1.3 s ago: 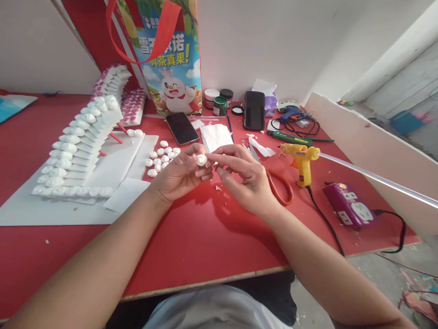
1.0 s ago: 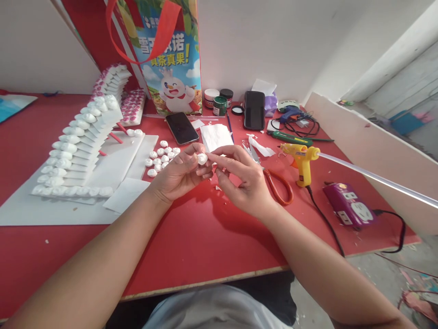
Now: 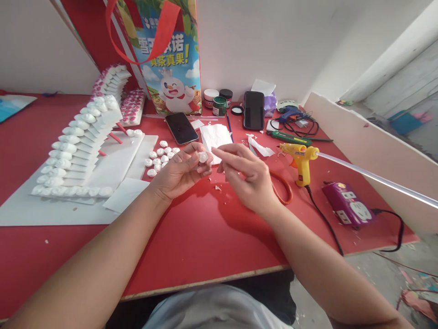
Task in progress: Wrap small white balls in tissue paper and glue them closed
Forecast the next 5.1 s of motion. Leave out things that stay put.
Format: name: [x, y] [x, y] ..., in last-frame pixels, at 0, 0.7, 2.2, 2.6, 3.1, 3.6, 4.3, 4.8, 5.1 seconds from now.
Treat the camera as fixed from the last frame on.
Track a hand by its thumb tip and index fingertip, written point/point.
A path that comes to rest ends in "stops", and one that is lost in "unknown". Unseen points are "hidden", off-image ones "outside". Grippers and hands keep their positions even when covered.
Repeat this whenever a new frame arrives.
small tissue-wrapped white ball: [203, 157] [202, 158] [217, 162] [219, 160] [221, 157] [220, 157] [225, 164] hidden hidden
scissors with yellow and red handles: [275, 184] [275, 184] [275, 184] [275, 184] [262, 177] [279, 190] [249, 193] [248, 194] [248, 197]
left hand: [204, 155]/[202, 153] [202, 155]/[202, 153] [223, 169]/[220, 159] [222, 163]/[218, 157] [220, 159]/[219, 156] [219, 160]/[217, 155] [225, 166]/[223, 160] [228, 167]/[224, 163] [228, 166]/[225, 164]
right hand: [226, 167]/[210, 155] [258, 132]/[263, 142] [218, 164]/[223, 163] [241, 164]/[244, 158] [262, 187]/[266, 178] [258, 200]/[273, 181] [225, 210]/[244, 177] [223, 204]/[241, 182] [227, 201]/[241, 183]

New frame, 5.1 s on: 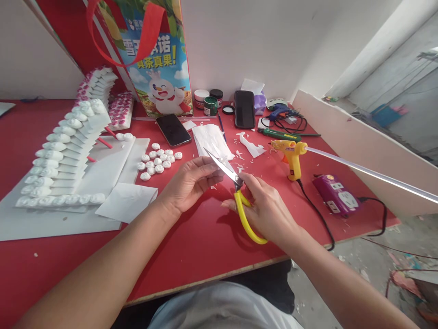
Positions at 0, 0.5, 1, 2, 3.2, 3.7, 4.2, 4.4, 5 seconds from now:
small tissue-wrapped white ball: hidden hidden [226, 170] [216, 161] hidden [220, 165] [220, 165] [219, 164] hidden
scissors with yellow and red handles: [242, 193] [245, 196] [250, 197] [263, 184] [246, 191] [257, 189] [264, 186] [258, 189] [246, 192]
right hand: [223, 198]/[236, 180] [230, 197]/[238, 184] [235, 200]/[243, 195] [246, 183]/[258, 179] [228, 198]/[241, 177] [239, 188]/[248, 182] [242, 191]/[256, 175] [238, 195]/[250, 176] [227, 202]/[241, 180]

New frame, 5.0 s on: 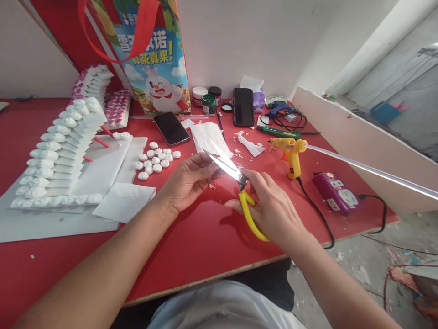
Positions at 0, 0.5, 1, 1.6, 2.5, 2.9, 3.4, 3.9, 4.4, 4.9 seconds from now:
scissors with yellow and red handles: [246, 191] [247, 192] [253, 191] [258, 177] [243, 188] [243, 188] [263, 175] [254, 193] stops
right hand: [226, 201]/[240, 178] [229, 201]/[242, 179] [238, 190]/[247, 183] [258, 180]/[262, 175] [228, 201]/[238, 177] [230, 195]/[238, 176] [258, 178]/[262, 168] [223, 160]/[226, 167] [210, 158]/[215, 167] [214, 154]/[219, 167]

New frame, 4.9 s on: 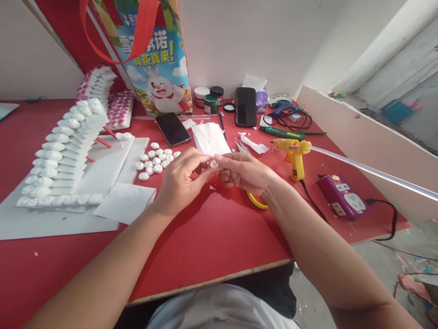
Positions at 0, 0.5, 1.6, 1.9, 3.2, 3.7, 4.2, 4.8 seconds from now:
small tissue-wrapped white ball: [214, 164] [214, 165] [213, 163] [213, 163] [170, 184] [155, 180] [152, 179] hidden
left hand: [217, 167]/[215, 164] [216, 168]/[217, 164] [216, 166]/[213, 162] [218, 165]/[212, 164] [169, 183]/[172, 181] [155, 180]/[157, 177] [152, 177]/[156, 178] [190, 155]/[178, 167]
right hand: [213, 156]/[219, 169] [212, 169]/[215, 173] [217, 146]/[221, 168] [217, 145]/[218, 167] [194, 183]/[180, 156] [270, 120]/[265, 148] [257, 137]/[254, 111] [255, 134]/[256, 126]

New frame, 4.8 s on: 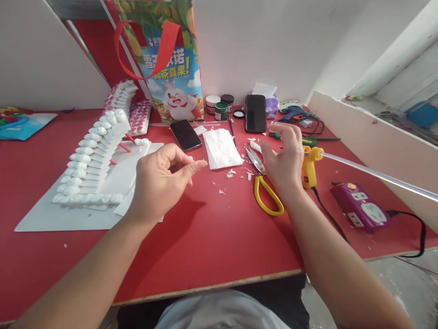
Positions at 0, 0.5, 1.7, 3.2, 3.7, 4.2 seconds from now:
white tissue sheet: [125, 205] [125, 205] hidden [185, 175] [177, 176] [122, 171]
left hand: [202, 161]/[191, 171] [196, 164]/[197, 153] unknown
right hand: [264, 141]/[265, 133] [239, 162]/[227, 159] [206, 192]/[199, 172] [258, 158]/[254, 153] [267, 141]/[265, 138] [205, 171]/[200, 150]

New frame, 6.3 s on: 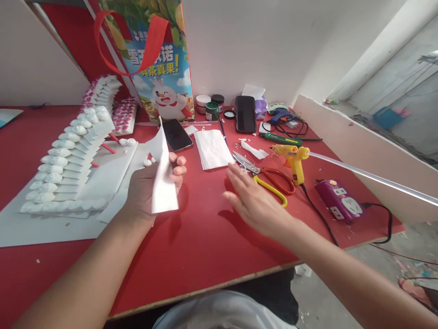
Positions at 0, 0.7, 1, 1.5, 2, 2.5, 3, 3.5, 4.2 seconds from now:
white tissue sheet: [163, 171] [205, 178] [210, 186] [216, 182] [216, 185] [217, 188] [215, 189] [219, 188] [220, 193]
left hand: [170, 156]/[170, 157] [201, 163]/[207, 167] [200, 166]/[197, 169] [188, 163]/[193, 160] [185, 166]/[193, 158] [196, 166]/[196, 169] [189, 156]/[198, 170] [195, 166]/[197, 166] [190, 165]/[199, 168]
right hand: [221, 191]/[223, 170] [206, 165]/[216, 170] [206, 175]/[212, 174] [217, 164]/[211, 160] [219, 169]/[210, 171] [219, 171]/[210, 176] [210, 173]/[202, 176] [211, 169]/[200, 165] [218, 175]/[206, 178]

